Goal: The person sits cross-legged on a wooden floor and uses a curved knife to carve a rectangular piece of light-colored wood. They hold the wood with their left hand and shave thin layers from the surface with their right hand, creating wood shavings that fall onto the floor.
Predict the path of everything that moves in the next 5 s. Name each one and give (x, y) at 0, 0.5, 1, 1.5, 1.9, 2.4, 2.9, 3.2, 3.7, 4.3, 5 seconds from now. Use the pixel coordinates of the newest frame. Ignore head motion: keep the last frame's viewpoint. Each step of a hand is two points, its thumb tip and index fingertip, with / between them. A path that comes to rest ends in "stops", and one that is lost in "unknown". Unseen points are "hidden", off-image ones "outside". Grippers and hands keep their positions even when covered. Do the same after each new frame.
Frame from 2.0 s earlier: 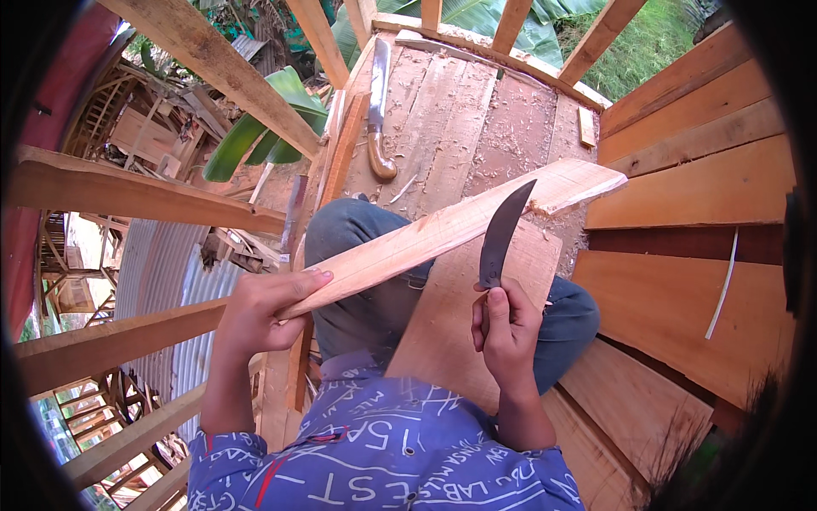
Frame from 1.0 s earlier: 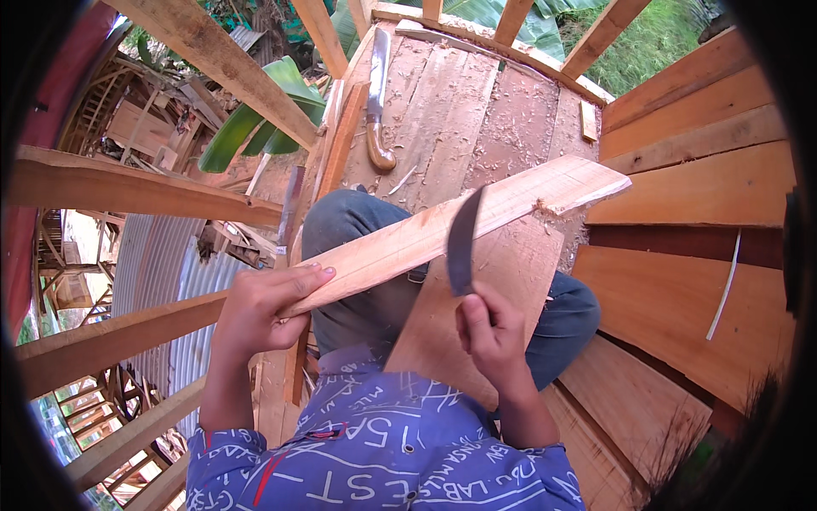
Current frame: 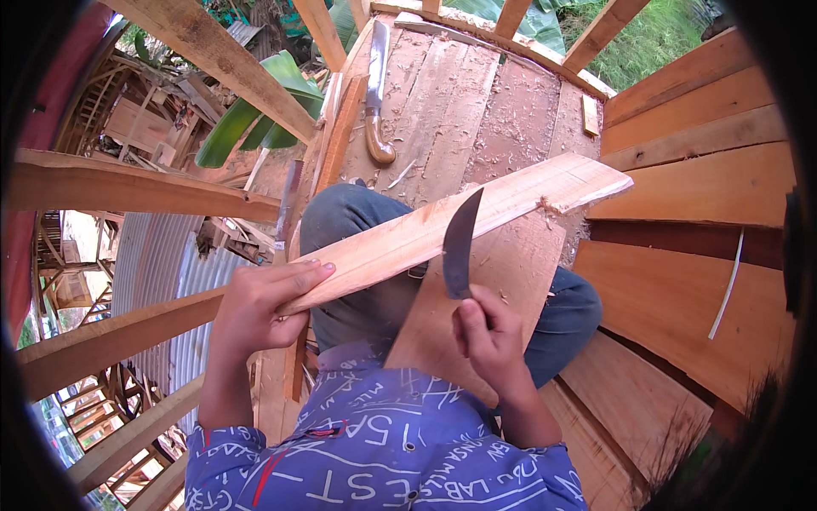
long notched light wood plank: (440, 226) (437, 225) (437, 230) (434, 227) (434, 226) (441, 217) (442, 191) (501, 213) (584, 283) (571, 282) (567, 310)
short curved dark-bladed knife: (457, 268) (513, 248) (455, 275) (505, 250) (476, 256) (385, 302) (489, 287) (542, 298) (588, 314) (573, 310) (620, 293)
left hand: (296, 306)/(327, 270) (294, 306)/(325, 270) (294, 306)/(325, 269) (295, 304)/(324, 266) (295, 303)/(324, 264) (296, 297)/(325, 259) (304, 280)/(313, 251) (354, 300)/(357, 280) (433, 371)/(451, 342) (414, 383)/(437, 355) (418, 397)/(442, 373)
right hand: (483, 291)/(462, 285) (496, 282)/(474, 277) (463, 301)/(448, 293) (487, 288)/(464, 283) (459, 296)/(442, 289) (418, 318)/(410, 307) (490, 315)/(475, 303) (530, 331)/(531, 310) (575, 346)/(600, 337) (575, 335)/(590, 334) (605, 313)/(604, 326)

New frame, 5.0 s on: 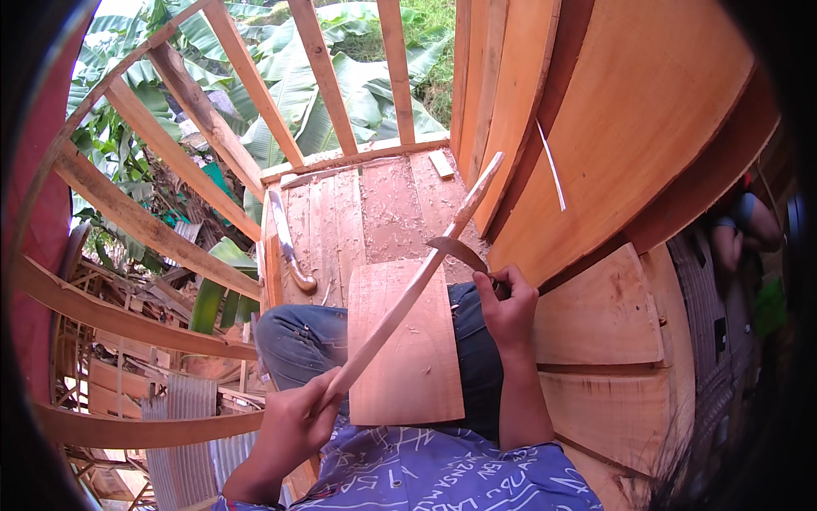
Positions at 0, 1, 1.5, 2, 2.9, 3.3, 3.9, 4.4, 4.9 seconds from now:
long notched light wood plank: (411, 294) (408, 293) (406, 298) (393, 289) (404, 283) (411, 317) (416, 316) stops
short curved dark-bladed knife: (471, 259) (410, 311) (411, 306) (401, 309) (408, 310) (423, 336) (440, 313) (407, 339) (401, 349)
left hand: (338, 399)/(340, 372) (350, 393)/(351, 367) (346, 395)/(351, 368) (343, 380)/(342, 351) (357, 371)/(357, 344) (373, 393)/(371, 377) stops
right hand: (468, 281)/(485, 291) (414, 327)/(441, 330) (416, 324)/(441, 330) (407, 323)/(430, 326) (415, 321)/(438, 324) (428, 346)/(449, 357) (432, 331)/(458, 344) (422, 335)/(451, 348) (419, 339)/(447, 349)

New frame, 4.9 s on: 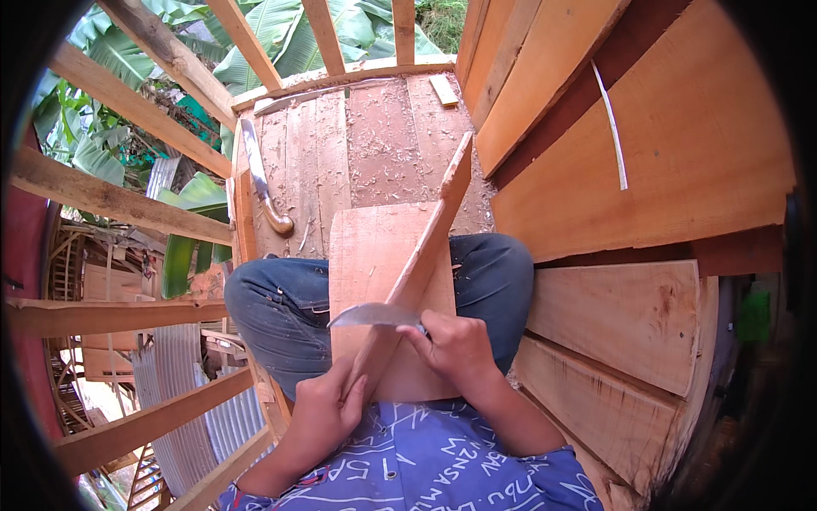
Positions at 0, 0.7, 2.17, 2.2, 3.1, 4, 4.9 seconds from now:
short curved dark-bladed knife: (393, 317) (427, 270) (431, 299) (431, 300) (433, 281) (465, 242) (408, 282)
left hand: (363, 380)/(361, 358) (365, 378)/(364, 351) (345, 403)/(346, 372) (344, 403)/(345, 371) (350, 399)/(347, 369) (351, 398)/(350, 370) (351, 391)/(351, 357)
right hand: (416, 307)/(448, 317) (427, 290)/(457, 300) (431, 311)/(467, 323) (430, 310)/(467, 320) (429, 295)/(466, 307) (454, 263)/(476, 284) (425, 286)/(448, 296)

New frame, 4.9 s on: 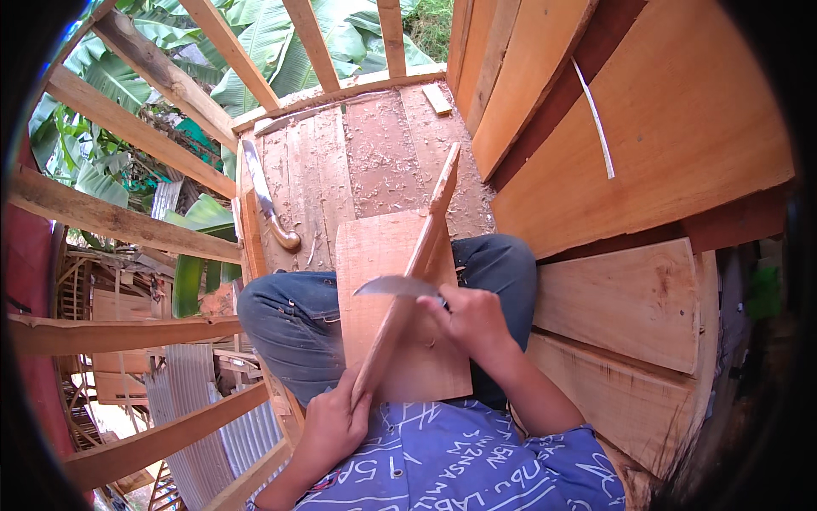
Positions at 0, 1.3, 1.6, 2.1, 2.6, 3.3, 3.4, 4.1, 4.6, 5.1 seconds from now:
long notched light wood plank: (412, 275) (430, 281) (433, 284) (430, 282) (423, 277) (398, 262) (399, 259) (395, 260) stops
short curved dark-bladed knife: (412, 287) (467, 299) (463, 307) (468, 290) (466, 269) (425, 289) (422, 280) (449, 209) (429, 239) (438, 224)
left hand: (365, 396)/(362, 363) (386, 420)/(387, 360) (389, 423)/(389, 362) (387, 421)/(387, 359) (385, 415)/(384, 356) (378, 415)/(370, 356) (378, 416)/(371, 358) (386, 413)/(373, 354) (370, 415)/(365, 353) (365, 414)/(360, 350)
right hand: (429, 289)/(453, 298) (461, 316)/(496, 327) (455, 319)/(495, 327) (455, 301)/(502, 300) (452, 281)/(497, 285) (424, 290)/(459, 300) (419, 291)/(457, 296) (442, 219)/(485, 227) (456, 279)/(443, 268) (456, 258)/(452, 252)

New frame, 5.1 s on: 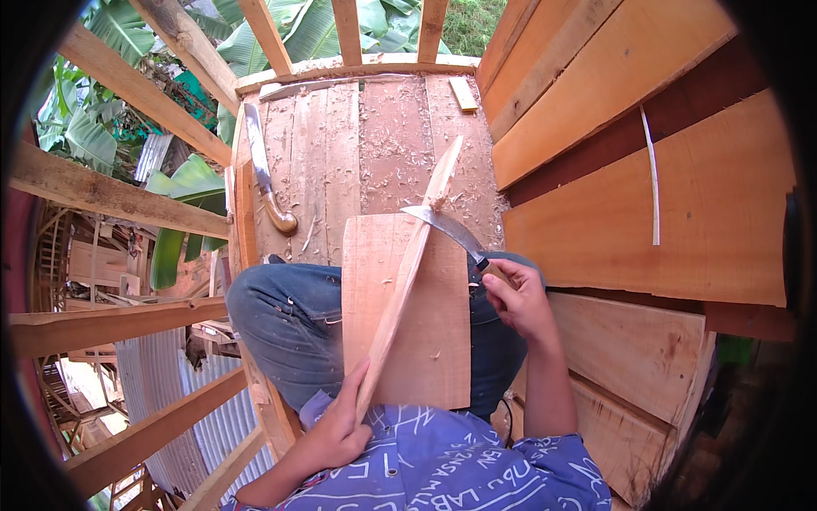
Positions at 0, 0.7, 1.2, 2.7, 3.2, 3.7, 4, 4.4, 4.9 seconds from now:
short curved dark-bladed knife: (463, 239) (466, 254) (423, 288) (423, 285) (456, 238) (457, 239) (463, 239) (453, 244) (443, 248)
left hand: (365, 428)/(365, 361) (357, 430)/(364, 361) stops
right hand: (479, 279)/(472, 270) (465, 296)/(480, 277) (443, 333)/(439, 317) (429, 291)/(464, 298) (459, 249)/(491, 265) (458, 257)/(485, 272) (452, 272)/(477, 279) (451, 274)/(471, 280) (442, 281)/(461, 282)

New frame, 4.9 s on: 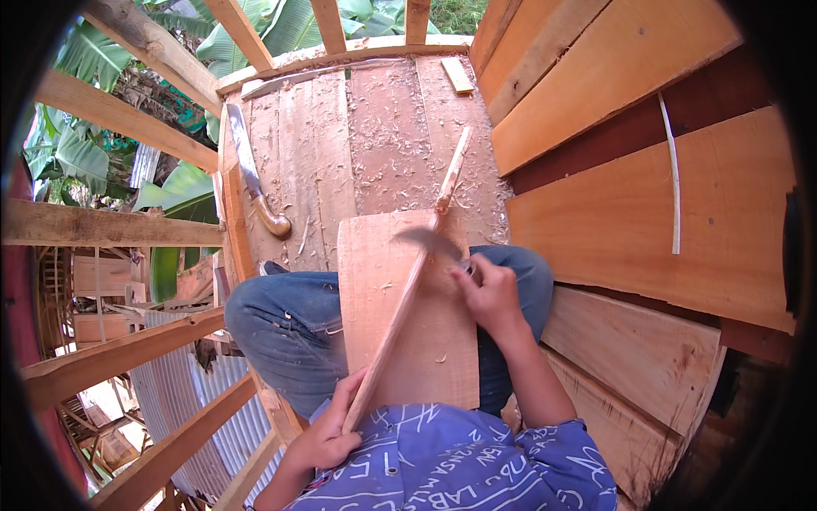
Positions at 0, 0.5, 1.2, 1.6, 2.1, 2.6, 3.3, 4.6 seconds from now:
long notched light wood plank: (411, 281) (394, 281) (396, 280) (396, 284) (412, 281) (405, 286) (404, 301) (406, 316)
short curved dark-bladed knife: (444, 247) (412, 265) (401, 296) (423, 260) (424, 295) (491, 268) (467, 277) (445, 328)
left hand: (360, 440)/(366, 370) (342, 430)/(352, 363) (333, 421)/(344, 362) (315, 411)/(335, 365) (316, 411)/(336, 369) (318, 416)/(334, 364) (313, 425)/(340, 375) (301, 424)/(330, 382)
right hand: (445, 282)/(465, 281) (431, 278)/(450, 274) (443, 282)/(455, 271) (441, 290)/(454, 271) (474, 290)/(484, 269) (482, 300)/(495, 286) (481, 309)/(478, 298) (462, 358)/(456, 360)

